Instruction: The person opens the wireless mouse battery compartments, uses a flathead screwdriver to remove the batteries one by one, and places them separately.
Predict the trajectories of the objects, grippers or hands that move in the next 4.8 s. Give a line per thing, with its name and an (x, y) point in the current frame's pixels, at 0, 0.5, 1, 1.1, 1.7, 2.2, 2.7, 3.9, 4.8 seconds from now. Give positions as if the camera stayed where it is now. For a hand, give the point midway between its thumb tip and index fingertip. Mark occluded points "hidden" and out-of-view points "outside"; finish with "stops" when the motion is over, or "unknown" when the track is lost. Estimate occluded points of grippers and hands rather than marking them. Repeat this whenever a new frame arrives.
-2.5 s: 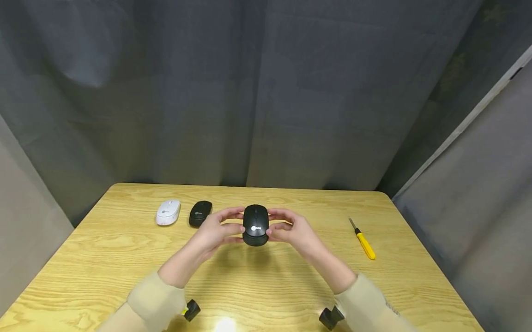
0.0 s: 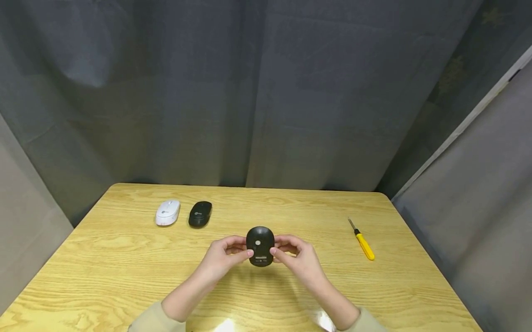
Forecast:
black wireless mouse: (260, 246) (259, 252) (261, 258) (261, 259) (263, 262) (261, 263) (264, 263) (257, 267) (257, 267)
black battery cover: (262, 231) (261, 234) (263, 239) (263, 240) (265, 243) (264, 244) (266, 237) (280, 211) (280, 217)
right hand: (279, 243) (278, 244) (279, 246) (279, 247) (275, 246) (274, 246) (276, 239) (289, 211) (292, 215)

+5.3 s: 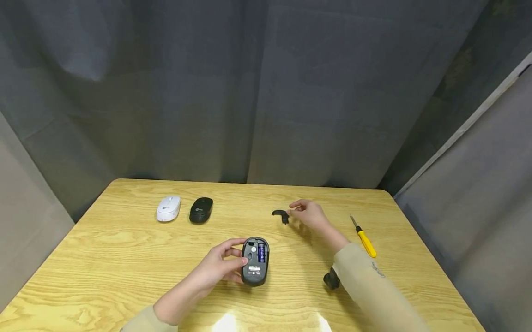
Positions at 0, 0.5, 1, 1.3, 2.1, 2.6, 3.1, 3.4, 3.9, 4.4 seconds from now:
black wireless mouse: (255, 261) (256, 258) (258, 258) (260, 261) (264, 275) (266, 259) (266, 250) (264, 253) (262, 253) (258, 253)
blue AA battery: (261, 253) (261, 250) (264, 249) (267, 253) (273, 273) (274, 261) (274, 256) (271, 260) (269, 260) (264, 260)
left hand: (256, 248) (256, 246) (258, 246) (261, 248) (267, 258) (267, 250) (272, 249) (274, 251) (272, 252) (268, 252)
right hand: (296, 208) (294, 207) (287, 221) (282, 232) (275, 255) (282, 244) (286, 241) (284, 243) (284, 243) (296, 233)

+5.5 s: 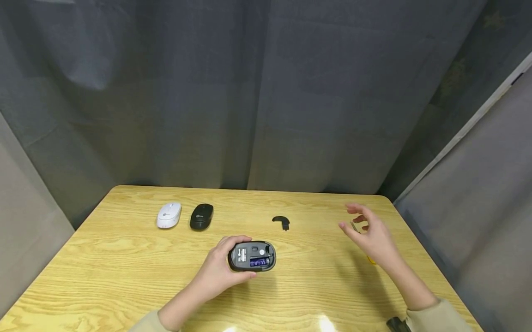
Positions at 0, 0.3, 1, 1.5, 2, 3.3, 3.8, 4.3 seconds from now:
yellow-handled screwdriver: (366, 245) (366, 245) (364, 244) (364, 243) (364, 242) (357, 219) (348, 216) (333, 221)
right hand: (348, 214) (355, 218) (366, 232) (366, 238) (366, 240) (358, 217) (350, 214) (336, 220)

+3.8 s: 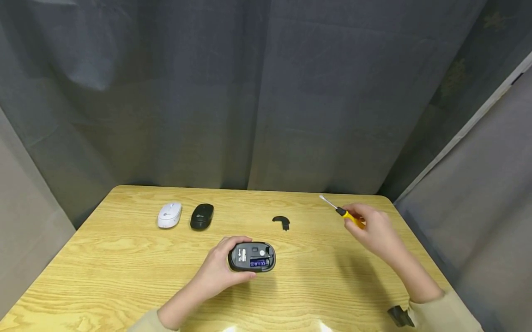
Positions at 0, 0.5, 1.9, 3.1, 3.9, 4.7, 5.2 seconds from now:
yellow-handled screwdriver: (347, 216) (333, 220) (303, 259) (295, 264) (300, 261) (297, 252) (298, 252)
blue AA battery: (259, 263) (260, 262) (259, 263) (261, 267) (258, 264) (253, 254) (258, 252)
right hand: (350, 213) (336, 219) (308, 259) (298, 264) (304, 261) (301, 251) (302, 251)

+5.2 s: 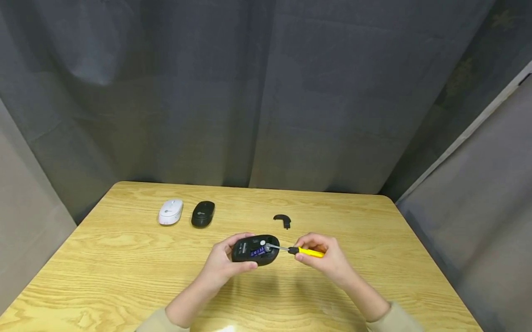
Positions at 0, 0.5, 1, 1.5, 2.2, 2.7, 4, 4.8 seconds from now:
black wireless mouse: (255, 250) (254, 250) (252, 250) (250, 251) (247, 249) (244, 249) (247, 250) (250, 250)
yellow-handled screwdriver: (299, 251) (302, 249) (316, 242) (335, 232) (351, 236) (357, 246) (363, 259) hidden
right hand: (304, 250) (307, 248) (320, 241) (338, 232) (354, 236) (361, 245) (361, 243) (336, 232)

